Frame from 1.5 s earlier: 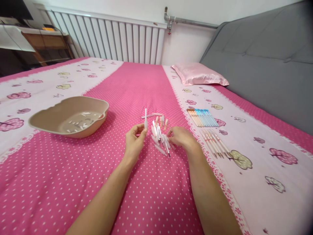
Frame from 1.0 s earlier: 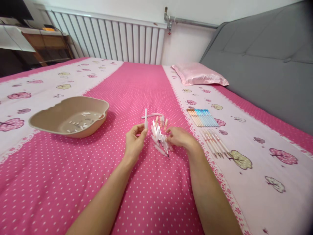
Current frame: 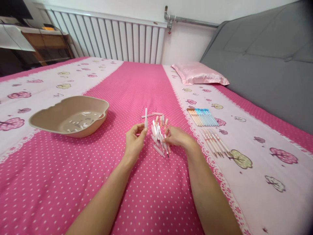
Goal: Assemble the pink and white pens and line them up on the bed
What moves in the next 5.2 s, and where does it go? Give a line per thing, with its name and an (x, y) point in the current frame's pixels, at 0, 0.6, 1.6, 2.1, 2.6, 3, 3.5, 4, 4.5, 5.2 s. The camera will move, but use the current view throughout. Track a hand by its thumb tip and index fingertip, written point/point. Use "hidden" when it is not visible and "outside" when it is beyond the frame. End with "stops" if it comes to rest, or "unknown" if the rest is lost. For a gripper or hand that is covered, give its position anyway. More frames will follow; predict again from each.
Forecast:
translucent pen front section with white refill: (146, 120) (146, 120) (146, 120) (146, 120) (146, 120) (146, 120) (146, 120) (151, 124) (159, 130) (159, 130)
translucent pink pen barrel: hidden hidden hidden hidden hidden hidden hidden (167, 116) (176, 108) (170, 110)
white pen refill with black tip: (166, 148) (166, 148) (166, 148) (168, 147) (169, 147) (170, 148) (173, 151) (172, 147) stops
left hand: (149, 128)/(148, 125) (149, 128)/(147, 126) (149, 128)/(147, 125) (149, 128)/(147, 126) (149, 128)/(148, 126) (149, 128)/(147, 126) (149, 128)/(147, 126) (153, 131)/(152, 129) (161, 136)/(159, 134) (160, 136)/(158, 134)
right hand: (164, 142)/(165, 137) (169, 136)/(168, 131) (161, 144)/(167, 142) (166, 144)/(168, 143) (171, 140)/(172, 138) (168, 141)/(169, 141) (165, 146)/(169, 145) (165, 118)/(166, 122) (173, 107)/(173, 113) (167, 113)/(167, 115)

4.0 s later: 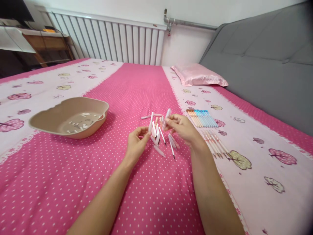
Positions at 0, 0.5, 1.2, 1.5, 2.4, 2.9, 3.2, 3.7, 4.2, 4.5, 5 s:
translucent pen front section with white refill: (150, 125) (159, 131) (158, 131) (158, 131) (158, 131) (158, 131) (159, 132) stops
translucent pink pen barrel: (167, 117) (175, 109) (170, 111) (165, 114) stops
left hand: (153, 132)/(151, 130) (160, 138)/(159, 135) (159, 138)/(158, 135) (159, 137)/(158, 134) (160, 137)/(160, 135) (160, 138)/(159, 135) (161, 138)/(160, 135) (161, 139)/(163, 138) (162, 140)/(164, 138) stops
right hand: (165, 119)/(166, 123) (172, 108)/(173, 114) (167, 114)/(167, 116) (163, 117)/(162, 119) (161, 121)/(160, 119) (159, 122)/(162, 121) (159, 122)/(161, 120) (160, 124)/(157, 120) (160, 124)/(158, 122) (158, 124)/(160, 123) (156, 124)/(161, 122)

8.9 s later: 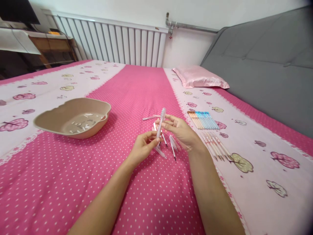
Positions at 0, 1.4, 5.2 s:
translucent pink pen barrel: (162, 116) (162, 116) (170, 108)
left hand: (163, 140)/(163, 137) (163, 139)/(165, 136) (124, 115)/(126, 111)
right hand: (159, 124)/(159, 116) (158, 126)/(157, 118) (159, 116)/(160, 121)

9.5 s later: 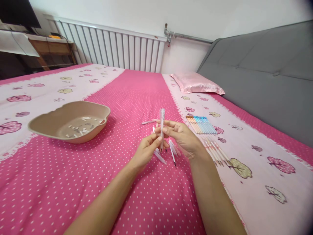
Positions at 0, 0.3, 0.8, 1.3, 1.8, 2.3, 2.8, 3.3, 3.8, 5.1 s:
translucent pen front section with white refill: (162, 138) (162, 137) (160, 138) (159, 138) (158, 139) (160, 139) (161, 140) (155, 136) (151, 137) (149, 143)
translucent pink pen barrel: (162, 117) (163, 118) (161, 119) (157, 121) (158, 122) (163, 122) (163, 123) (153, 119) (144, 117) (137, 129)
left hand: (165, 137)/(167, 144) (166, 137)/(167, 141) (167, 140)/(164, 140) (168, 141)/(160, 143) (168, 142)/(156, 143) (168, 144)/(159, 145) (173, 147)/(166, 135) (164, 139)/(154, 140) (158, 133)/(148, 136) (135, 121)/(134, 123)
right hand: (161, 129)/(156, 123) (159, 129)/(158, 124) (157, 132)/(157, 125) (155, 132)/(155, 126) (156, 127)/(156, 124) (156, 131)/(158, 129) (157, 131)/(159, 130) (158, 126)/(158, 125) (151, 144)/(153, 137) (153, 149)/(152, 145)

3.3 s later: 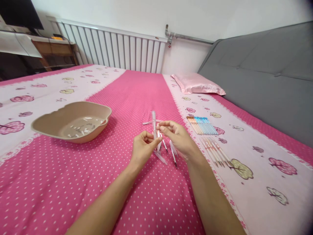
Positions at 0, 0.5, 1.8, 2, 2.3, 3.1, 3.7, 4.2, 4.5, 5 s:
translucent pen front section with white refill: (156, 136) (151, 137) (150, 143) (150, 142) (157, 131) (158, 128) (157, 129) (155, 131) stops
translucent pink pen barrel: (154, 119) (145, 117) (138, 129) (137, 129) (137, 127) (139, 125) (138, 125) (138, 126) (138, 127) (138, 123)
left hand: (165, 139)/(155, 140) (159, 134)/(149, 136) (136, 121)/(135, 123) (134, 121)/(134, 125) (131, 121)/(135, 127) (135, 121)/(136, 124) (134, 121)/(136, 125) (133, 121)/(134, 125) (133, 121)/(135, 125) (140, 123)/(142, 125)
right hand: (159, 127)/(159, 125) (151, 144)/(154, 137) (153, 149)/(153, 145) (153, 148)/(153, 146) (160, 134)/(159, 133) (162, 131)/(161, 128) (161, 132)/(161, 128) (159, 135)/(159, 131) (158, 136)/(156, 133) (158, 137)/(156, 135)

